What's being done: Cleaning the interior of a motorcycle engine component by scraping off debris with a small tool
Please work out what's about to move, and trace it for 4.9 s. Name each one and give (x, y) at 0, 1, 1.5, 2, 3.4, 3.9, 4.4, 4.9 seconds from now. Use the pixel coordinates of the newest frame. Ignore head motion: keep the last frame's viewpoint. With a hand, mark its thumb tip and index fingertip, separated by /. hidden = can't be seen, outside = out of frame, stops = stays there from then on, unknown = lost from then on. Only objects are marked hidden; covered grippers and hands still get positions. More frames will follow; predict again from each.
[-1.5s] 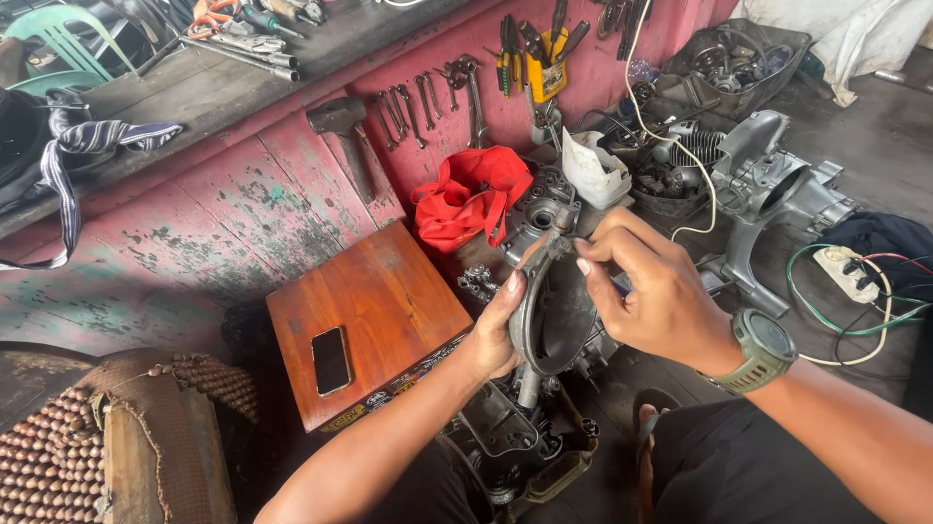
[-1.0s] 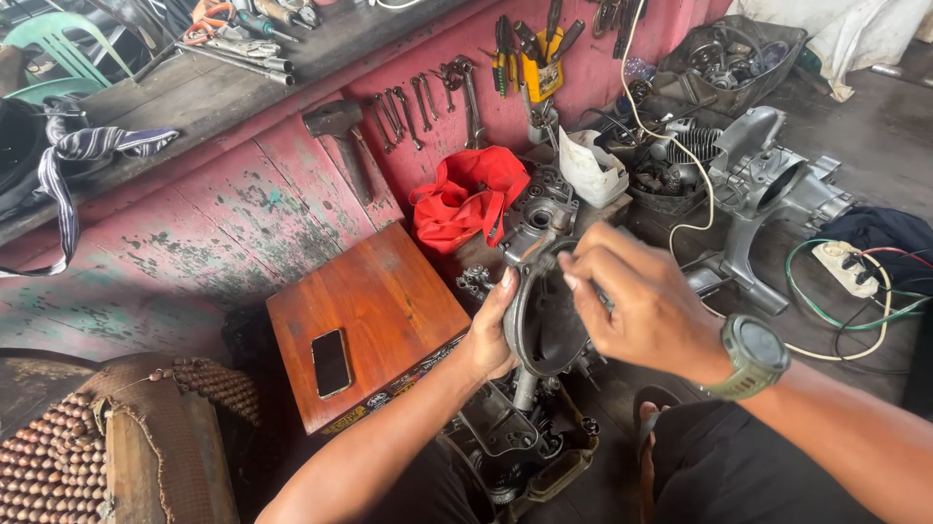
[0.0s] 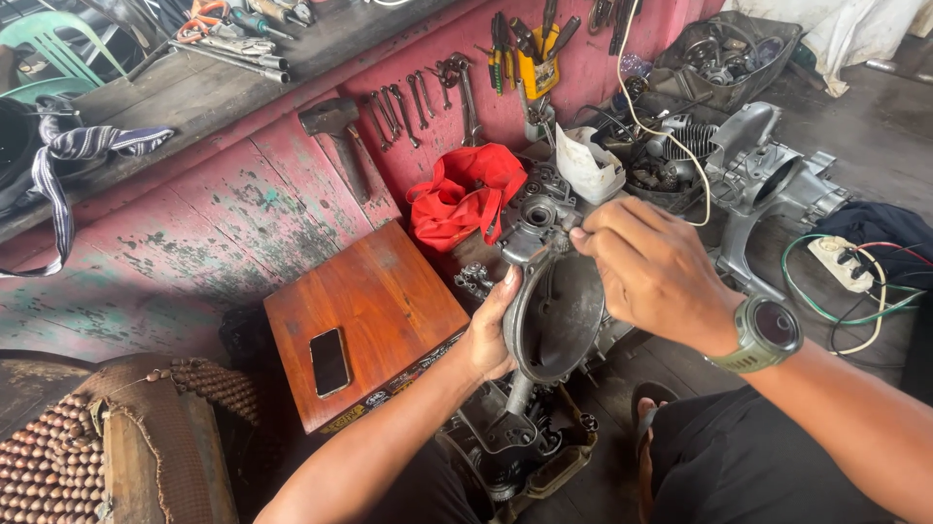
round gray metal engine cover: (557, 314) (557, 314) (558, 316) (550, 317) (542, 318) (545, 316) (549, 305) (572, 282)
small blue-handled brush: (594, 255) (609, 239) hidden hidden (614, 257) (615, 260) (617, 255) (634, 243)
left hand: (516, 264)/(565, 268) (519, 266)/(565, 267) (521, 267)/(569, 264) (519, 271)/(565, 273) (460, 282)/(539, 277) (468, 284)/(539, 276) (470, 257)/(532, 255) (489, 245)/(551, 248)
right hand: (592, 239)/(588, 256) (578, 258)/(578, 279) (591, 237)/(592, 257) (557, 276)/(559, 297) (578, 281)/(582, 252) (582, 275)/(585, 255) (583, 262)/(593, 247) (594, 243)/(605, 228)

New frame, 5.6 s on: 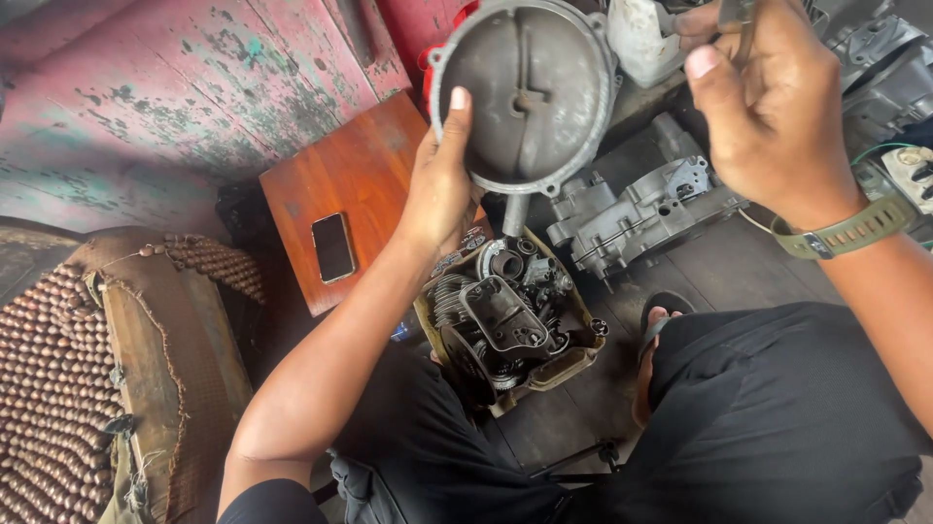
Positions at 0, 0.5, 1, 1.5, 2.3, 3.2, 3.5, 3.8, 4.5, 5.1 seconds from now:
round gray metal engine cover: (522, 96) (482, 93) (526, 113) (587, 183) (627, 151) (642, 169) (647, 167) (646, 160) (634, 135) (643, 136)
small blue-handled brush: (741, 44) (767, 55) (848, 25) (757, 103) (804, 52) (860, 88) (854, 47) (896, 30) (796, 47) (754, 56)
left hand: (459, 98)/(496, 100) (470, 135)/(484, 89) (493, 133)/(481, 90) (525, 154)/(534, 164) (472, 135)/(559, 102) (601, 191)/(602, 119) (582, 172)/(600, 121) (586, 172)/(585, 88) (583, 163)/(564, 88) (593, 167)/(586, 93)
right hand: (701, 49)/(690, 29) (775, 39)/(742, 76) outside (739, 79)/(719, 55) (772, 35)/(734, 32) (805, 59)/(762, 57) (834, 63)/outside (901, 17)/outside (783, 62)/(797, 60) (745, 63)/(762, 86)

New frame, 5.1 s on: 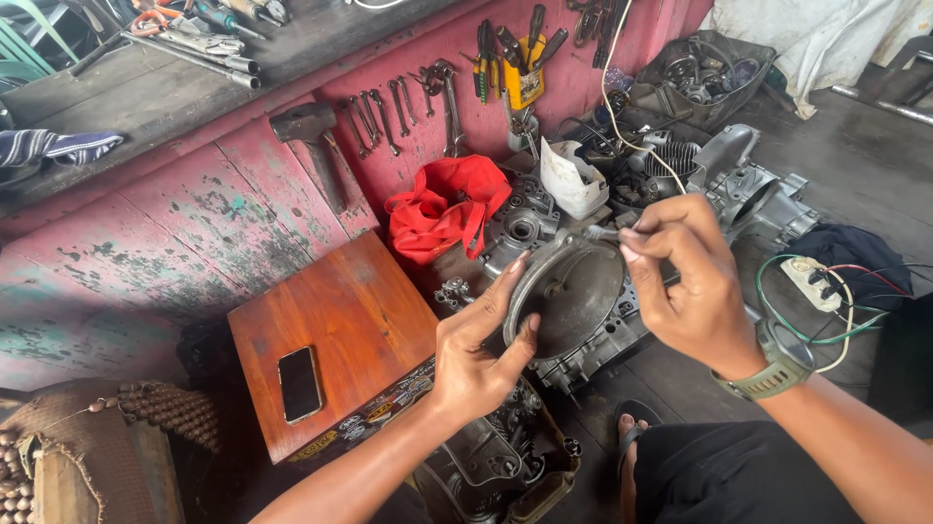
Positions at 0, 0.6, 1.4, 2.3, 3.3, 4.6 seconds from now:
round gray metal engine cover: (569, 297) (563, 298) (554, 288) (548, 287) (552, 283) (554, 291)
small blue-handled brush: (636, 242) (624, 252) (609, 260) (573, 294) (591, 278) (613, 273)
right hand: (631, 247)/(647, 261) (618, 249)/(615, 265) (605, 264)/(608, 248) (573, 288)/(572, 276) (578, 273)/(591, 263) (594, 262)/(598, 263)

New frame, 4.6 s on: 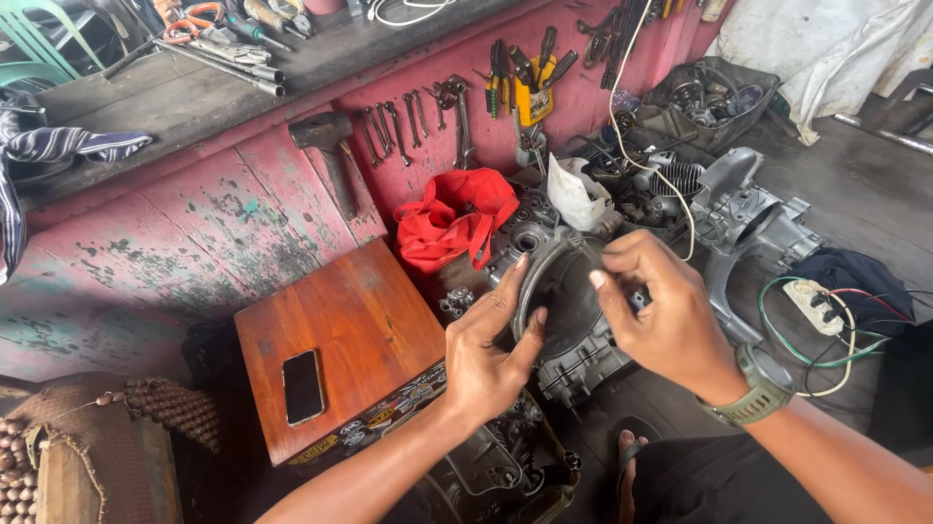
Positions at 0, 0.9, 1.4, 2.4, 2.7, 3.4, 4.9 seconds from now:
round gray metal engine cover: (563, 298) (566, 306) (569, 306) (591, 319) (586, 323) (585, 323) (577, 312)
small blue-handled brush: (620, 282) (592, 299) (619, 285) (638, 301) (605, 294) (616, 267) (705, 231)
left hand: (544, 313)/(528, 259) (547, 316)/(534, 262) (547, 317)/(531, 265) (562, 321)/(549, 268) (562, 325)/(550, 270) (559, 327)/(547, 271) (552, 323)/(539, 270)
right hand: (601, 271)/(605, 272) (587, 304)/(593, 298) (602, 286)/(613, 281) (631, 296)/(626, 293) (634, 297)/(611, 299) (647, 276)/(616, 278) (717, 240)/(694, 254)

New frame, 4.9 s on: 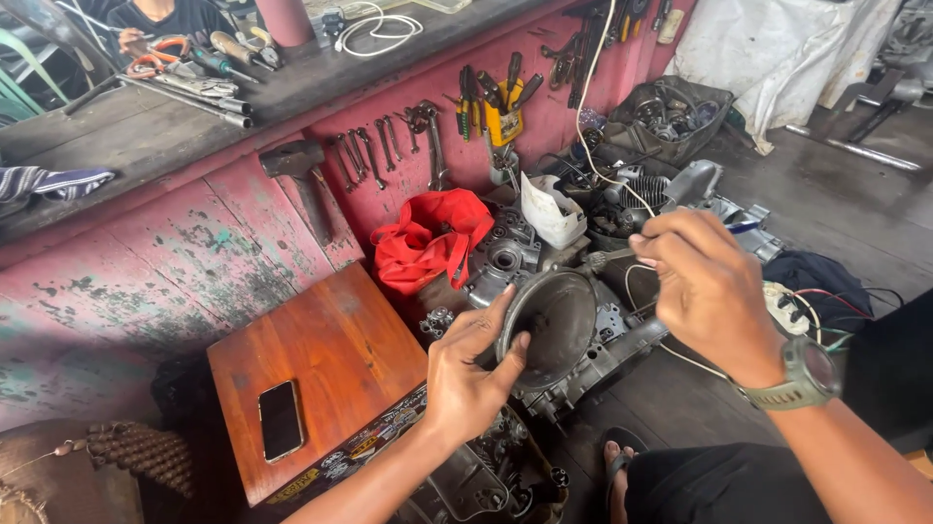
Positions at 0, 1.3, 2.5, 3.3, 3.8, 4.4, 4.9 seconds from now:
round gray metal engine cover: (548, 329) (534, 311) (529, 304) (539, 301) (539, 297) (529, 290) (536, 295)
small blue-handled brush: (663, 245) (695, 242) (659, 254) (612, 267) (590, 281) (595, 271) (589, 279)
left hand: (525, 340)/(509, 289) (495, 315)/(491, 290) (489, 318)/(496, 326) (513, 324)/(502, 291) (516, 327)/(499, 293) (512, 325)/(486, 276) (517, 331)/(492, 277)
right hand: (674, 252)/(655, 267) (690, 245)/(685, 230) (658, 262)/(668, 242) (603, 276)/(616, 283) (584, 285)/(591, 291) (588, 275)/(605, 288) (591, 282)/(591, 286)

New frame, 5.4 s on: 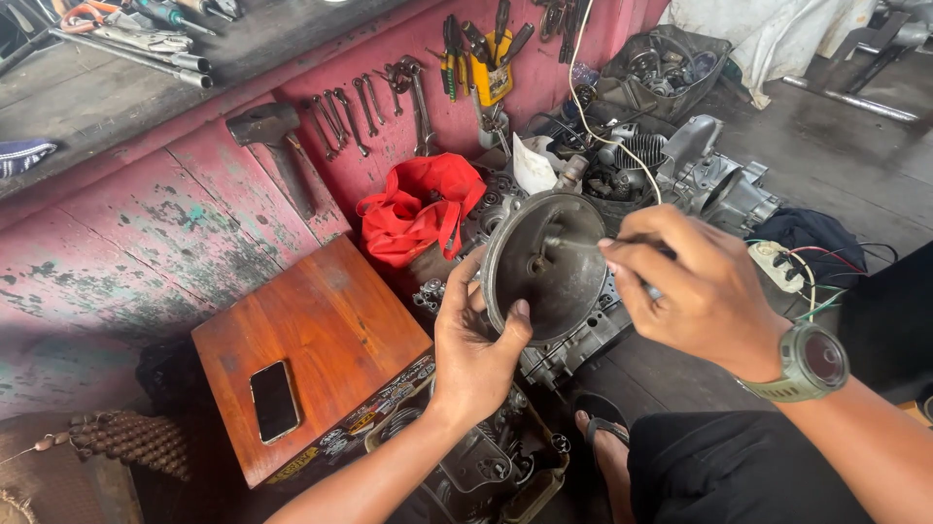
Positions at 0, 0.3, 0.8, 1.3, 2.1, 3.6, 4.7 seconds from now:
small blue-handled brush: (609, 249) (600, 249) (613, 237) (616, 241) (627, 241) (596, 283) (640, 254)
left hand: (525, 305)/(492, 248) (530, 308)/(498, 251) (530, 306)/(497, 249) (530, 306)/(500, 247) (521, 303)/(496, 249) (512, 288)/(511, 242) (504, 299)/(480, 238)
right hand: (613, 255)/(612, 256) (606, 254)/(599, 253) (626, 254)/(618, 245) (630, 257)/(630, 262) (640, 259)/(642, 255) (604, 285)/(612, 297) (657, 259)/(650, 266)

